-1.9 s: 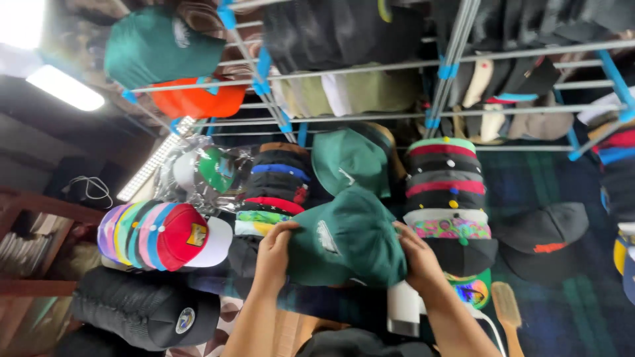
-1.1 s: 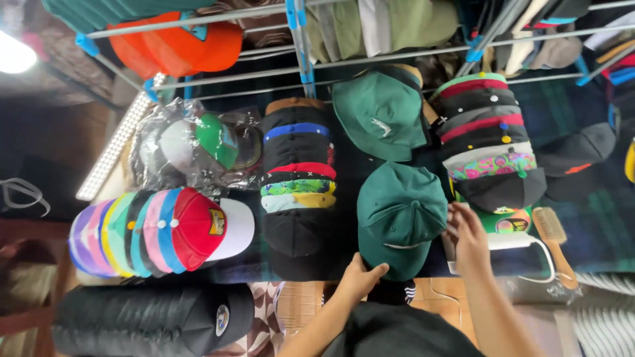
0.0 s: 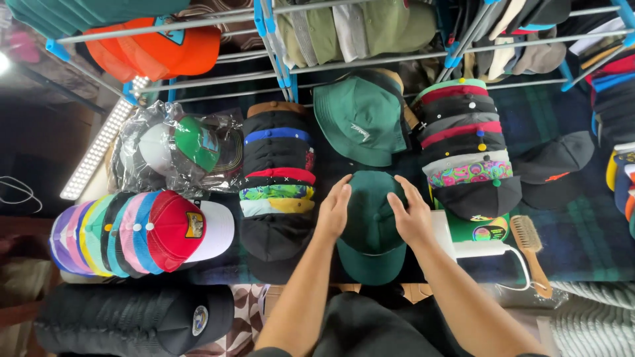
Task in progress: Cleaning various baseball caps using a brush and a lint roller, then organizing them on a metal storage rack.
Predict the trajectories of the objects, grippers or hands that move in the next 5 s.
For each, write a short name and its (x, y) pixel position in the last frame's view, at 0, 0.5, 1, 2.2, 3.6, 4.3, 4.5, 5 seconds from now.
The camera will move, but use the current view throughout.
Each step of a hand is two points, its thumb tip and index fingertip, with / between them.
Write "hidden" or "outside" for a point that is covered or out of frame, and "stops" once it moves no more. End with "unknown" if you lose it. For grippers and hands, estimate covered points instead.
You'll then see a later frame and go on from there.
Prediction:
dark green baseball cap: (371, 226) (375, 224) (374, 224) (371, 227) (380, 228) (385, 230) (389, 224) (396, 224)
wooden brush: (531, 253) (527, 238) (536, 240) (362, 211) (378, 197) (378, 194) (389, 166) (413, 197)
left hand: (344, 184)/(349, 174) (323, 229)/(337, 228) (364, 259)/(343, 239) (357, 263)/(338, 247) (342, 202)/(340, 185) (351, 187)/(357, 176) (359, 192)/(362, 180) (373, 195)/(373, 181)
right hand: (391, 194)/(397, 176) (519, 245)/(528, 235) (541, 267)/(547, 263) (380, 230)/(376, 228) (404, 215)/(404, 207) (407, 209)/(399, 193) (408, 183)/(403, 171) (418, 225)/(420, 210)

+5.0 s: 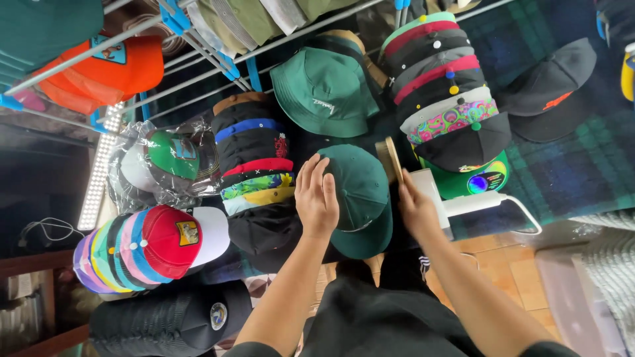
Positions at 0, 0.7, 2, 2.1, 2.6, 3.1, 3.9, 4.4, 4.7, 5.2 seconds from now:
dark green baseball cap: (358, 200) (352, 206) (346, 210) (348, 205) (345, 210) (348, 202) (352, 201) (351, 201) (349, 207) (329, 208)
wooden brush: (393, 163) (397, 194) (391, 159) (399, 206) (361, 183) (398, 205) (395, 203) (390, 231) (400, 196) (357, 179)
left hand: (326, 176)/(327, 160) (327, 178)/(325, 161) (326, 187)/(316, 164) (328, 186)/(317, 163) (330, 185)/(319, 161) (331, 186)/(321, 161) (333, 187)/(322, 162) (333, 187)/(322, 162) (329, 188)/(319, 163) (314, 203)/(296, 179)
right hand: (399, 191)/(401, 175) (393, 225)/(405, 206) (398, 189)/(401, 168) (396, 236)/(403, 218) (366, 221)/(370, 202) (382, 234)/(401, 216) (381, 232)/(400, 214) (390, 261)/(403, 239) (394, 225)/(405, 203) (377, 213)/(371, 196)

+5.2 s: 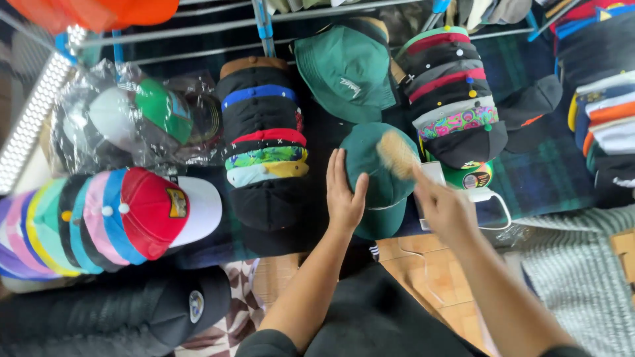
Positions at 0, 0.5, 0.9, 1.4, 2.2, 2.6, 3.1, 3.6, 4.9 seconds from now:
dark green baseball cap: (377, 180) (375, 181) (377, 195) (372, 181) (375, 182) (375, 183) (375, 180) stops
wooden brush: (400, 157) (363, 130) (335, 203) (307, 165) (353, 106) (335, 143) (367, 117) (382, 119) (385, 245)
left hand: (364, 174)/(341, 149) (367, 222)/(349, 212) (362, 226)/(348, 219) (360, 225)/(346, 219) (360, 227)/(346, 218) (359, 226)/(345, 213) (359, 225)/(347, 211) (360, 221)/(354, 213) (323, 209)/(353, 216)
right hand: (416, 191)/(414, 174) (391, 143)/(379, 132) (357, 188)/(353, 194) (321, 154)/(322, 152) (375, 104)/(366, 107) (358, 128)/(338, 140) (376, 106)/(368, 109) (407, 146)/(402, 134) (405, 268)/(392, 260)

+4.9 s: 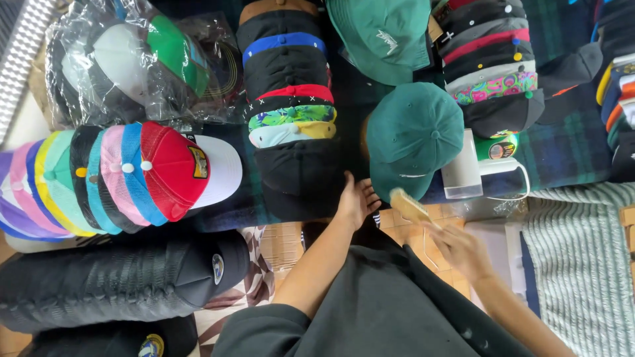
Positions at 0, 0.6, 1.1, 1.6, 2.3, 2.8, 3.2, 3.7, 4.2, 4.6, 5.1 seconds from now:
wooden brush: (413, 210) (413, 225) (375, 167) (449, 206) (451, 187) (466, 153) (428, 115) (417, 63) (438, 191) (428, 196) (414, 192)
left hand: (347, 173)/(378, 181) (340, 173)/(374, 183) (372, 178)/(379, 183) (375, 184)/(374, 181) (374, 183)/(374, 181) (372, 184)/(372, 181) (373, 186)/(374, 183) (373, 184)/(373, 180) (375, 182)/(376, 182) (371, 184)/(373, 183) (367, 181)/(372, 185)
right hand: (432, 233)/(420, 224) (432, 248)/(423, 235) (401, 189)/(391, 182) (464, 234)/(459, 222) (467, 215)/(461, 208) (477, 187)/(479, 175) (457, 134)/(457, 139) (438, 80)/(430, 72) (445, 214)/(447, 202) (428, 227)/(434, 212) (438, 216)/(430, 209)

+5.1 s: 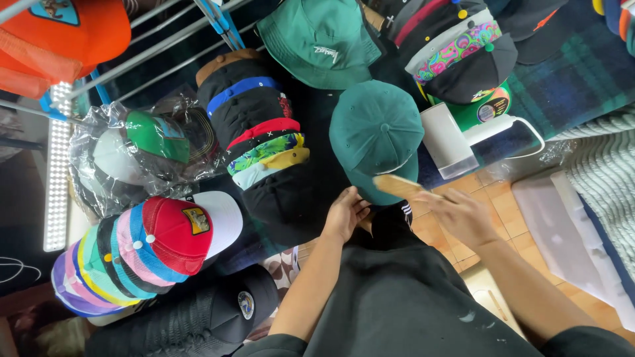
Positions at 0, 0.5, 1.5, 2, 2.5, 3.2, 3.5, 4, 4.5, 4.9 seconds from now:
dark green baseball cap: (376, 139) (377, 142) (382, 141) (382, 143) (381, 143) (383, 134) (385, 136) (383, 141) (387, 137) (398, 131)
wooden brush: (401, 187) (520, 136) (572, 82) stops
left hand: (354, 189)/(360, 191) (361, 189)/(358, 191) (345, 165)/(353, 166) (342, 165)/(365, 167) (343, 165)/(369, 169) (330, 137)/(329, 121) (324, 112)/(340, 95) (337, 163)/(334, 156) (399, 124)/(390, 101) (397, 122)/(391, 103)
right hand: (433, 204)/(421, 200) (509, 173)/(521, 172) (421, 138)/(412, 136) (423, 146)/(413, 145) (419, 146)/(410, 152) (413, 93)/(396, 84) (391, 82)/(378, 76) (435, 119)/(425, 110) (402, 120)/(392, 98) (472, 151)/(451, 125)

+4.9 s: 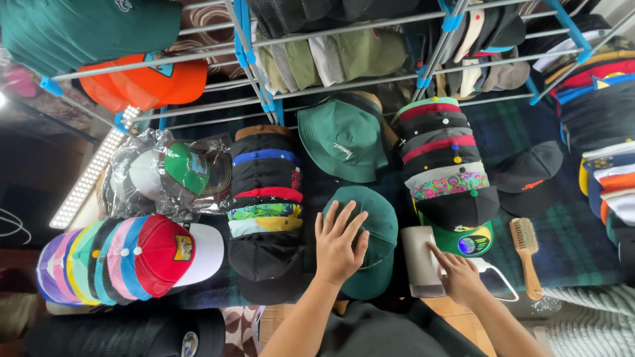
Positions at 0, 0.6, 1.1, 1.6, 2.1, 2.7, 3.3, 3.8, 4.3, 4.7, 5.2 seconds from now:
white handheld steamer: (425, 261) (450, 234) (388, 202) (380, 175) (390, 150) (425, 181) (441, 209) (443, 237) (434, 241) (411, 252) (419, 286)
left hand: (366, 231)/(366, 214) (369, 246)/(344, 214) (370, 248)/(344, 213) (369, 250)/(344, 213) (370, 248)/(344, 213) (370, 247)/(345, 214) (371, 246)/(346, 213) (371, 248)/(344, 212) (352, 237)/(344, 210) (350, 243)/(343, 213) (350, 245)/(340, 212)
right hand: (443, 274)/(430, 244) (443, 267)/(443, 228) (393, 225)/(406, 195) (395, 193)/(406, 193) (404, 168)/(400, 163) (431, 199)/(435, 203) (439, 230)/(432, 227) (435, 254)/(433, 253) (422, 263)/(425, 274) (404, 266)/(410, 280) (398, 294)/(399, 304)

